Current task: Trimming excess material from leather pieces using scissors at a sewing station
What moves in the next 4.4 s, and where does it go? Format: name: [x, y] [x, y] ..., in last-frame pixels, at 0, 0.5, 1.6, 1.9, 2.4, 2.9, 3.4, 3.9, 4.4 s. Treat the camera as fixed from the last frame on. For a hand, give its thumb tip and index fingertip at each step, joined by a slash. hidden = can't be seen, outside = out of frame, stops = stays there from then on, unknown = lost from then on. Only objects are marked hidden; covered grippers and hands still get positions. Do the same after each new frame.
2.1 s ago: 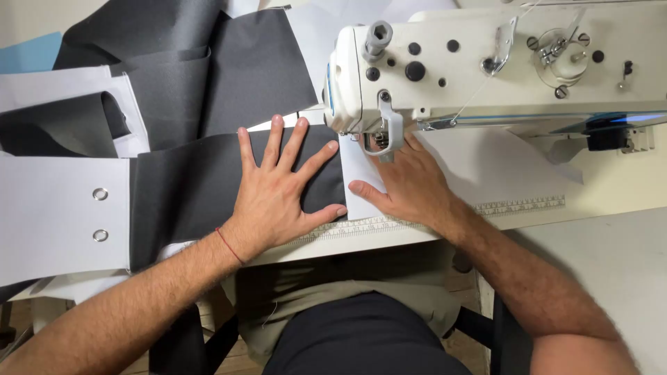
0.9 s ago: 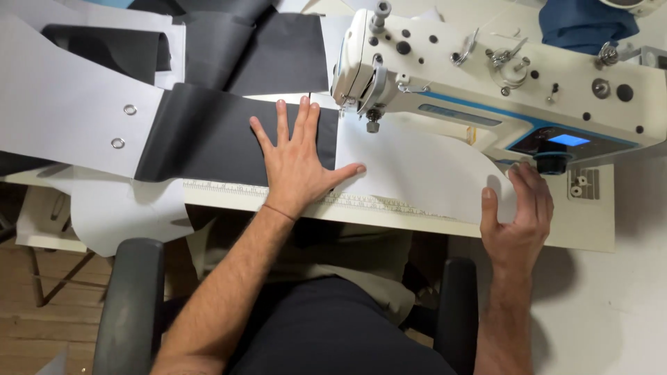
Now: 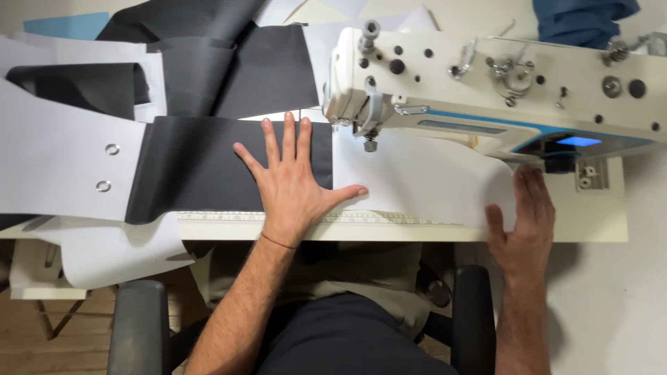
black and white leather strip with eyelets: [229, 167] [224, 164] [228, 169] [230, 168] [230, 162] [234, 156] [231, 150] [233, 140] [235, 127]
left hand: [367, 192]/[303, 116] [366, 191]/[300, 112] [364, 198]/[302, 120] [366, 199]/[305, 120] [327, 166]/[318, 128] [316, 153]/[319, 122] [315, 145]/[318, 113] [315, 134]/[317, 102] [314, 123]/[315, 92]
right hand: [490, 206]/[517, 175] [489, 197]/[495, 178] [477, 195]/[518, 167] [354, 201]/[359, 149] [349, 191]/[363, 139] [348, 179]/[365, 139] [352, 174]/[371, 139] [353, 159]/[387, 157] [366, 141]/[398, 157]

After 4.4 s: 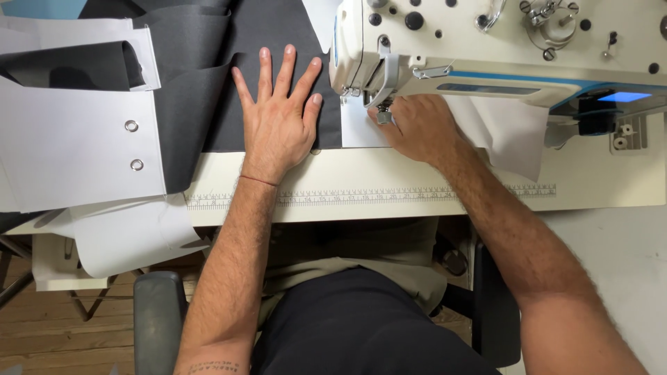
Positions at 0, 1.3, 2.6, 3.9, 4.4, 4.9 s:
black and white leather strip with eyelets: [235, 106] [238, 87] [235, 69] [230, 60] [239, 51] [218, 67]
left hand: [318, 96]/[318, 61] [332, 74]/[316, 29] [328, 62]/[314, 15] [325, 36]/outside [327, 27]/outside [94, 181]/[56, 99]
right hand: [375, 113]/[410, 127] [410, 116]/[415, 133] [520, 166]/[550, 143] [530, 175]/[556, 154] unknown

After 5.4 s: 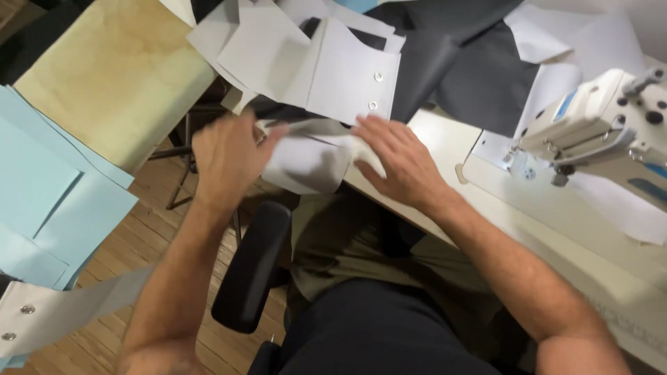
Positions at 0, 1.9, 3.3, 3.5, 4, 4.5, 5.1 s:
black and white leather strip with eyelets: hidden [39, 101] [336, 238] [383, 286] [420, 199] [408, 158] [410, 155]
left hand: [286, 138]/[252, 144] outside [356, 238]/[332, 196] [334, 245]/[329, 209] [337, 92]/[307, 66] [474, 220]/[499, 195] [439, 231]/[489, 215]
right hand: [356, 160]/[350, 129] [257, 149]/[246, 110] [461, 228]/[466, 220] [561, 324]/[562, 331] [580, 290]/[592, 294] [517, 205]/[519, 199] outside

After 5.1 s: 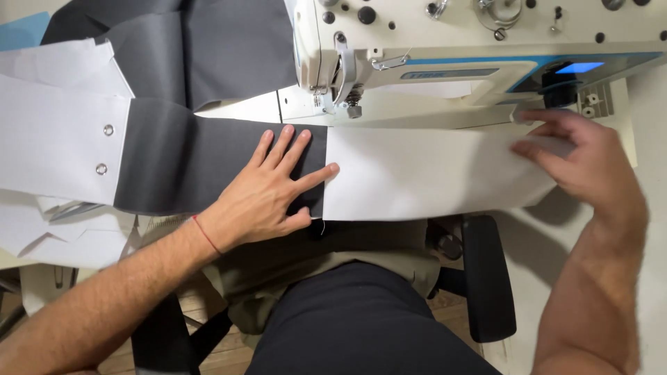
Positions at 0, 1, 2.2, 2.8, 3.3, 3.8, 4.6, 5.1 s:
black and white leather strip with eyelets: [224, 165] [211, 171] [206, 154] [206, 154] [212, 160] [208, 158] [208, 156] [208, 151]
left hand: [308, 211]/[336, 166] [309, 199]/[298, 132] [307, 184]/[295, 117] [313, 170]/[297, 118] [322, 160]/[296, 114] [338, 164]/[285, 106] [343, 166]/[281, 95] [341, 162]/[281, 91]
right hand: [513, 155]/[516, 120] [323, 178]/[319, 125] [322, 159]/[325, 109] [321, 159]/[324, 107] [340, 156]/[348, 109] [476, 140]/[503, 116] [477, 143]/[506, 114] [476, 141]/[502, 120]

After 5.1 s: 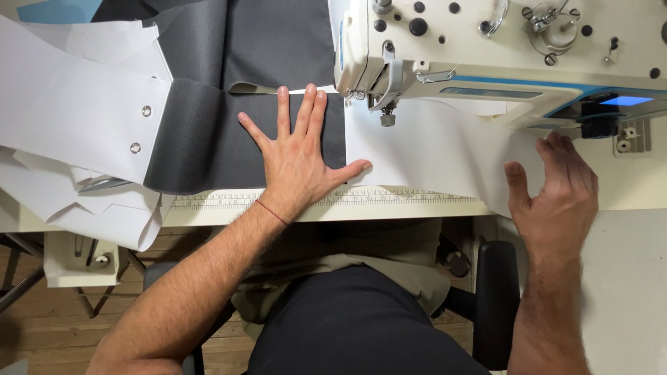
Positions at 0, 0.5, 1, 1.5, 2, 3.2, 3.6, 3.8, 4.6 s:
black and white leather strip with eyelets: [242, 141] [240, 142] [242, 145] [243, 140] [243, 127] [245, 99] [246, 88] [244, 82] [248, 63]
left hand: [370, 167]/[319, 90] [370, 171]/[317, 92] [371, 172]/[320, 94] [348, 152]/[323, 93] [338, 144]/[324, 85] [336, 120]/[322, 54] [336, 108]/[323, 43] [336, 103]/[322, 37] [333, 88]/[323, 24]
right hand: [509, 162]/[538, 144] [494, 163]/[518, 150] [374, 171]/[385, 128] [366, 156]/[380, 110] [371, 147]/[395, 109] [372, 122]/[416, 133] [399, 118]/[417, 126] [400, 117]/[420, 130] [436, 134]/[436, 131]

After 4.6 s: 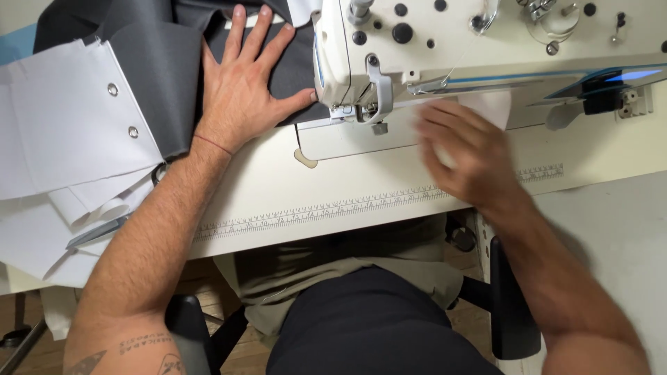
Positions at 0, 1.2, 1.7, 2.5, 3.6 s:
black and white leather strip with eyelets: [217, 81] [205, 71] [201, 62] [191, 49] [204, 116]
left hand: [313, 94]/[291, 26] [311, 71]/[279, 12] [308, 52]/outside [294, 34]/outside [275, 126]/[267, 96]
right hand: [429, 132]/[428, 128] [498, 169]/[505, 155] [444, 195]/[448, 169] [395, 85]/[411, 59] [412, 115]/[432, 86]

